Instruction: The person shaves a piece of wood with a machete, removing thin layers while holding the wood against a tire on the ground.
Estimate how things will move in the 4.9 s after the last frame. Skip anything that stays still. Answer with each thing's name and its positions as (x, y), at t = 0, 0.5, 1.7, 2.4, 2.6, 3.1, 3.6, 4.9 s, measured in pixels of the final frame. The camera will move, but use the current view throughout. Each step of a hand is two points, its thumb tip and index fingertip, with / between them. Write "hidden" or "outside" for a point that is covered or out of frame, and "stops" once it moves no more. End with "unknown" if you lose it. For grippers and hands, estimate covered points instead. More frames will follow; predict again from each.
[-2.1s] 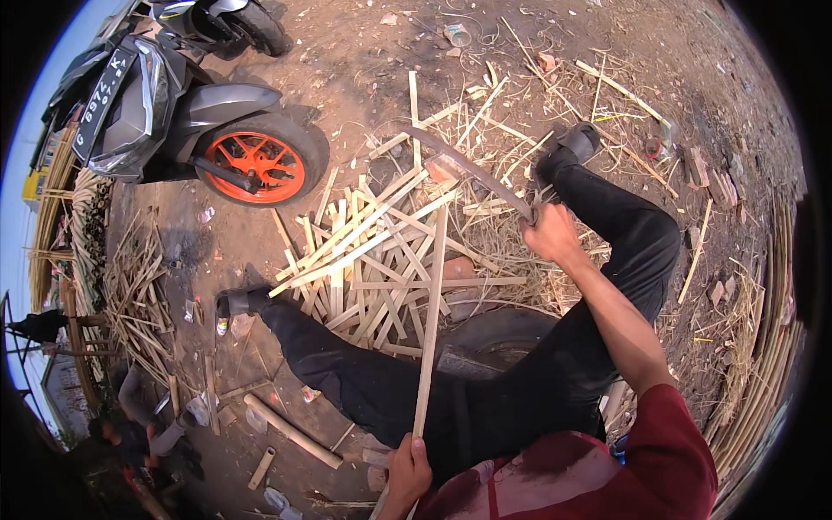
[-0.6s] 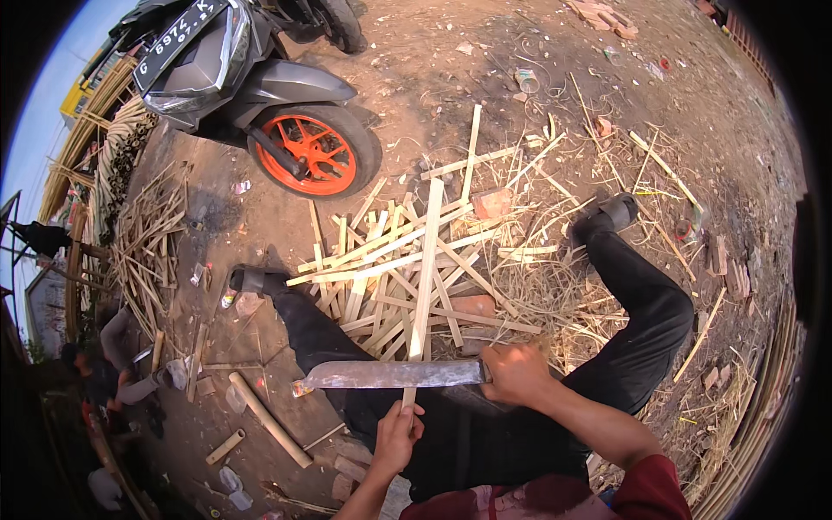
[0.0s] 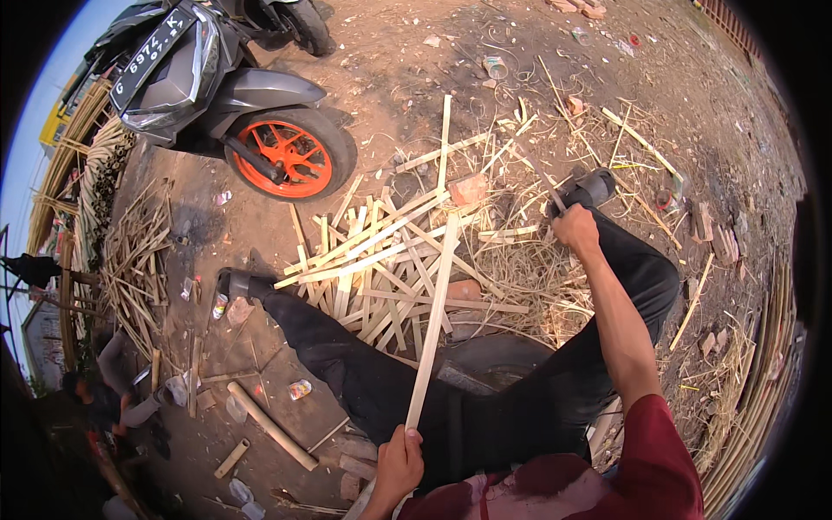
machete: (543, 179) (413, 294) (600, 189) (573, 197) (576, 208) (577, 187) (526, 201) (446, 289)
pale flat bamboo strip: (435, 321) (399, 312) (335, 157) (365, 210) (372, 223) (388, 251) stops
pale flat bamboo strip: (445, 143) (445, 143) (445, 143) (445, 143) (451, 126) (480, 142) (484, 263) hidden
left hand: (406, 428)/(412, 439) (391, 413)/(406, 427) (355, 260)/(369, 265) (422, 185)/(415, 185) (446, 179)/(442, 181) (476, 150)/(480, 155) (481, 280)/(483, 285) (403, 256)/(414, 271)
right hand: (559, 231)/(567, 230) (494, 314)/(497, 297) (594, 218)/(603, 224) (576, 240)/(585, 244) (579, 244)/(584, 249) (570, 233)/(578, 239) (506, 279)/(512, 276) (464, 303)/(469, 342)

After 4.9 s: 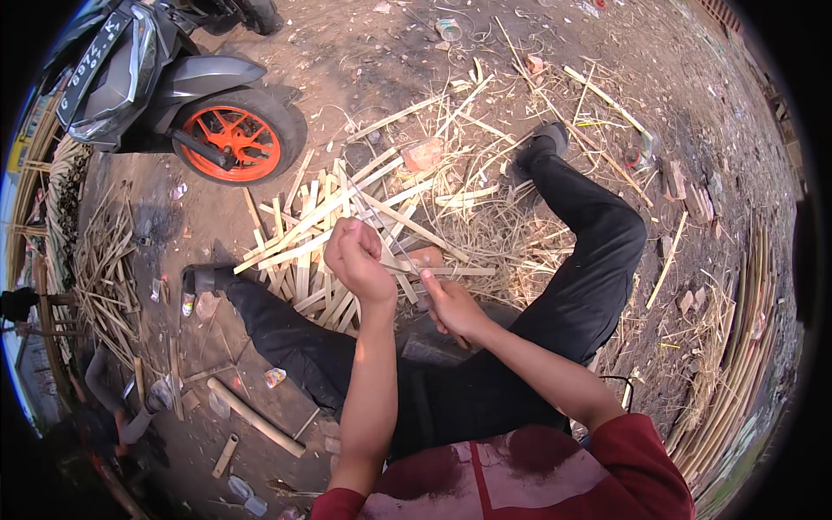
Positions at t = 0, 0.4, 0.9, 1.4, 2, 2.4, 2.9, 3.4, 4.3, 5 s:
machete: (406, 257) (393, 197) (409, 202) (471, 174) (428, 183) (460, 159) (454, 154) (414, 191) (424, 195) (433, 159)
left hand: (350, 227)/(363, 242) (335, 205)/(354, 229) (348, 187)/(368, 211) (341, 179)/(358, 207) (379, 135)/(393, 163) (373, 127)/(385, 147) (345, 136)/(360, 154) (349, 137)/(361, 152) (374, 141)/(389, 160) (356, 128)/(359, 132)
right hand: (426, 271)/(436, 312) (425, 245)/(426, 290) (435, 259)/(430, 282) (489, 213)/(474, 256) (447, 242)/(439, 265) (469, 205)/(451, 243) (461, 189)/(438, 225) (434, 212)/(420, 247) (450, 222)/(434, 252) (450, 197)/(437, 235)

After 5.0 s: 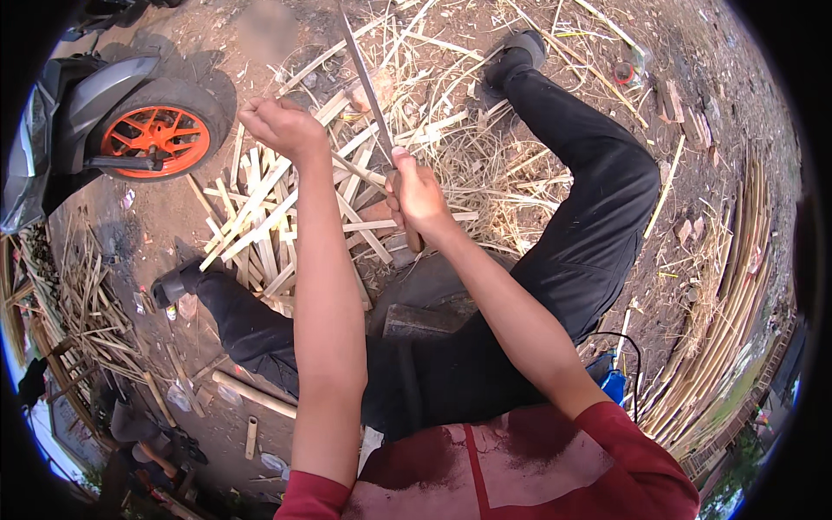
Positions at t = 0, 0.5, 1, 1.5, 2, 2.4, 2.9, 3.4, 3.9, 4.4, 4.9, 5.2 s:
machete: (374, 107) (363, 143) (403, 231) (396, 211) (396, 221) (390, 203) (375, 217) (392, 237) (389, 228) (414, 220) (408, 236) (372, 183)
pale flat bamboo strip: hidden hidden hidden hidden hidden hidden hidden hidden hidden hidden (295, 275) (346, 301)
left hand: (262, 97)/(270, 99) (262, 102)/(271, 102) (262, 91)/(267, 95) (259, 86)/(264, 86) (309, 87)/(281, 76) (273, 113)/(293, 122) (227, 118)/(258, 132) (223, 122)/(242, 114) (229, 138)/(255, 155) (208, 163)/(239, 166) (219, 275)/(253, 283) (375, 451)/(373, 420)
right hand: (403, 152)/(396, 199) (387, 195)/(387, 230) (404, 232)/(402, 266) (416, 217)/(409, 248) (445, 200)/(390, 244) (418, 245)/(427, 258) (411, 254)/(427, 250) (425, 268)/(434, 249) (431, 280)/(439, 285) (429, 255)/(445, 265) (405, 244)/(424, 260) (347, 257)/(359, 252)

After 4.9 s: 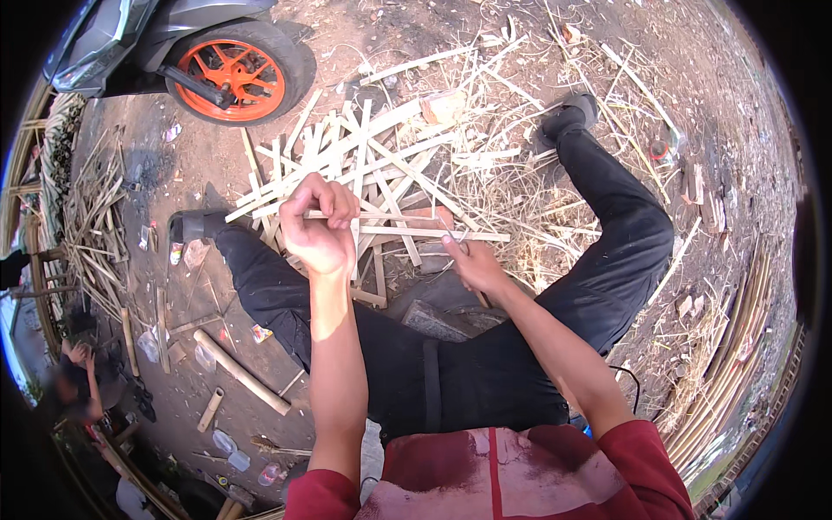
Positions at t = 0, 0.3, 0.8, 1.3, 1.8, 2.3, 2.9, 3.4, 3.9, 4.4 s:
machete: (451, 237) (447, 170) (446, 97) (362, 261) (423, 152) (488, 99) (360, 271) (376, 270) (381, 248) (384, 220)
pale flat bamboo strip: (370, 216) (406, 258) (395, 172) (409, 183) (357, 251) (354, 255) (375, 222) (411, 188) (415, 197) (422, 202)
left hand: (296, 189)/(323, 212) (402, 412)/(401, 382) (421, 269)/(426, 268) (377, 274)/(393, 312) (343, 322)/(360, 355) (343, 347)/(363, 378) (377, 303)/(399, 312) (422, 316)/(412, 323) (429, 295)/(417, 302) (433, 314)/(416, 317)
right hand: (448, 242)/(458, 264) (406, 228)/(416, 228) (411, 207)/(429, 200) (459, 260)/(466, 233) (507, 198)/(513, 184) (540, 168)/(545, 162) (451, 292)/(457, 269) (466, 293)/(469, 266) (472, 270)/(475, 246) (484, 246)/(487, 229)

